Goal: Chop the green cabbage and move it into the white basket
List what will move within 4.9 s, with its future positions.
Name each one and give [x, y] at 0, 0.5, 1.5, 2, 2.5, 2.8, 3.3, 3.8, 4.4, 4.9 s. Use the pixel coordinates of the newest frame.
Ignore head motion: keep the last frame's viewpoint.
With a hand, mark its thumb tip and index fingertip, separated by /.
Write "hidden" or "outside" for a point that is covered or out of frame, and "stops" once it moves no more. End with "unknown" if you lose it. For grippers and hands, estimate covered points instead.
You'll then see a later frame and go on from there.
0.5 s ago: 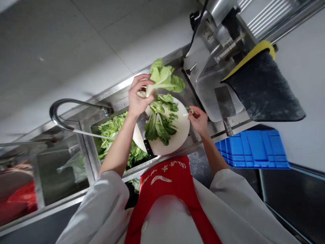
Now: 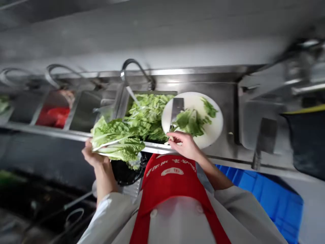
black-handled cleaver: [177, 112] [177, 112] [177, 112] [177, 112] [177, 112] [177, 112] [177, 112] [177, 112] [177, 112] [189, 111]
bunch of green cabbage leaves: [117, 140] [81, 230] [177, 166] [177, 153] [178, 151] [178, 152] [159, 161] [101, 209] [99, 196] [154, 132]
loose dark green leaf scraps: [208, 108] [208, 108] [208, 108] [208, 108] [208, 108] [208, 108] [191, 120] [136, 152] hidden hidden
left hand: [91, 144]/[98, 142] [64, 241]/[76, 235] [178, 146]/[178, 144] [176, 131]/[176, 129] [174, 133]/[173, 129] [175, 134]/[175, 129] [147, 146]/[147, 142] [79, 208]/[83, 199] [95, 182]/[95, 176] [172, 132]/[175, 125]
right hand: [168, 142]/[164, 137] [97, 186]/[92, 183] [195, 120]/[198, 114] [178, 140]/[176, 133] [188, 134]/[186, 131] [187, 132]/[185, 132] [194, 125]/[196, 117] [136, 153]/[137, 147] [167, 142]/[174, 137] [195, 133]/[199, 124]

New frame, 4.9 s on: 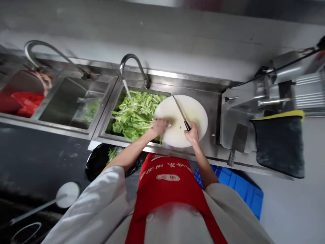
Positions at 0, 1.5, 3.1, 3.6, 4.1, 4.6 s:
black-handled cleaver: [181, 113] [183, 121] [189, 116] [204, 125] [203, 128] [167, 127]
bunch of green cabbage leaves: [148, 127] [163, 127] [176, 123] [178, 127] hidden hidden
left hand: [165, 128]/[168, 123] [179, 130]/[175, 119] [161, 117]/[149, 107] [185, 135]/[180, 122] [162, 114]/[154, 106] [166, 118]/[164, 114]
right hand: [186, 131]/[189, 123] [188, 138]/[191, 138] [193, 137]/[195, 138] [204, 142]/[205, 147] [203, 142]/[205, 147] [169, 143]/[171, 146]

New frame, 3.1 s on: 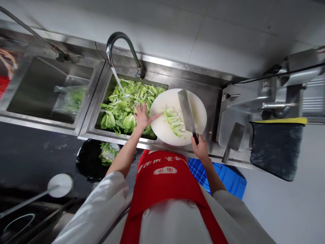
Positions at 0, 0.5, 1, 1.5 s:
black-handled cleaver: [187, 114] [204, 123] [202, 126] [164, 124]
left hand: [157, 115]/[144, 102] [183, 133]/[177, 120] [159, 111]/[150, 101] [163, 117]/[161, 111]
right hand: [192, 137]/[193, 138] [202, 142]/[202, 146] [201, 142]/[201, 146] [166, 143]/[168, 146]

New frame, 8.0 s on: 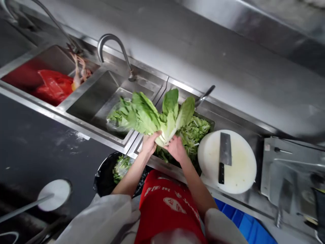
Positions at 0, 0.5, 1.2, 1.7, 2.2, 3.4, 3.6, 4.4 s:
black-handled cleaver: [225, 152] [225, 152] [225, 152] [233, 151] [241, 165] [235, 150] [233, 150] [222, 152]
bunch of green cabbage leaves: [160, 117] [184, 133] [211, 151] [208, 150] [224, 157] [216, 154] [219, 156] [222, 156]

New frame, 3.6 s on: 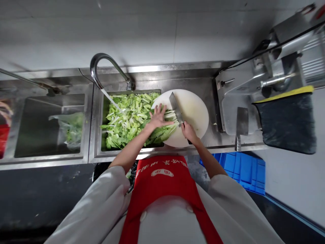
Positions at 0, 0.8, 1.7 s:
black-handled cleaver: [173, 112] [163, 119] [200, 120]
bunch of green cabbage leaves: [160, 125] [163, 123] [171, 122]
left hand: [171, 122]/[165, 108] [168, 134]/[159, 119] [180, 127]/[172, 110]

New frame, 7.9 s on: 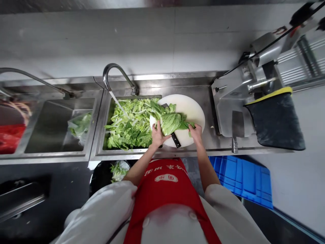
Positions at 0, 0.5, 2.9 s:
bunch of green cabbage leaves: [169, 120] [163, 116] [60, 198]
left hand: [170, 133]/[158, 120] [161, 125]/[152, 115] [81, 199]/[87, 181]
right hand: [188, 123]/[189, 127] [201, 117]/[199, 118] [89, 187]/[94, 187]

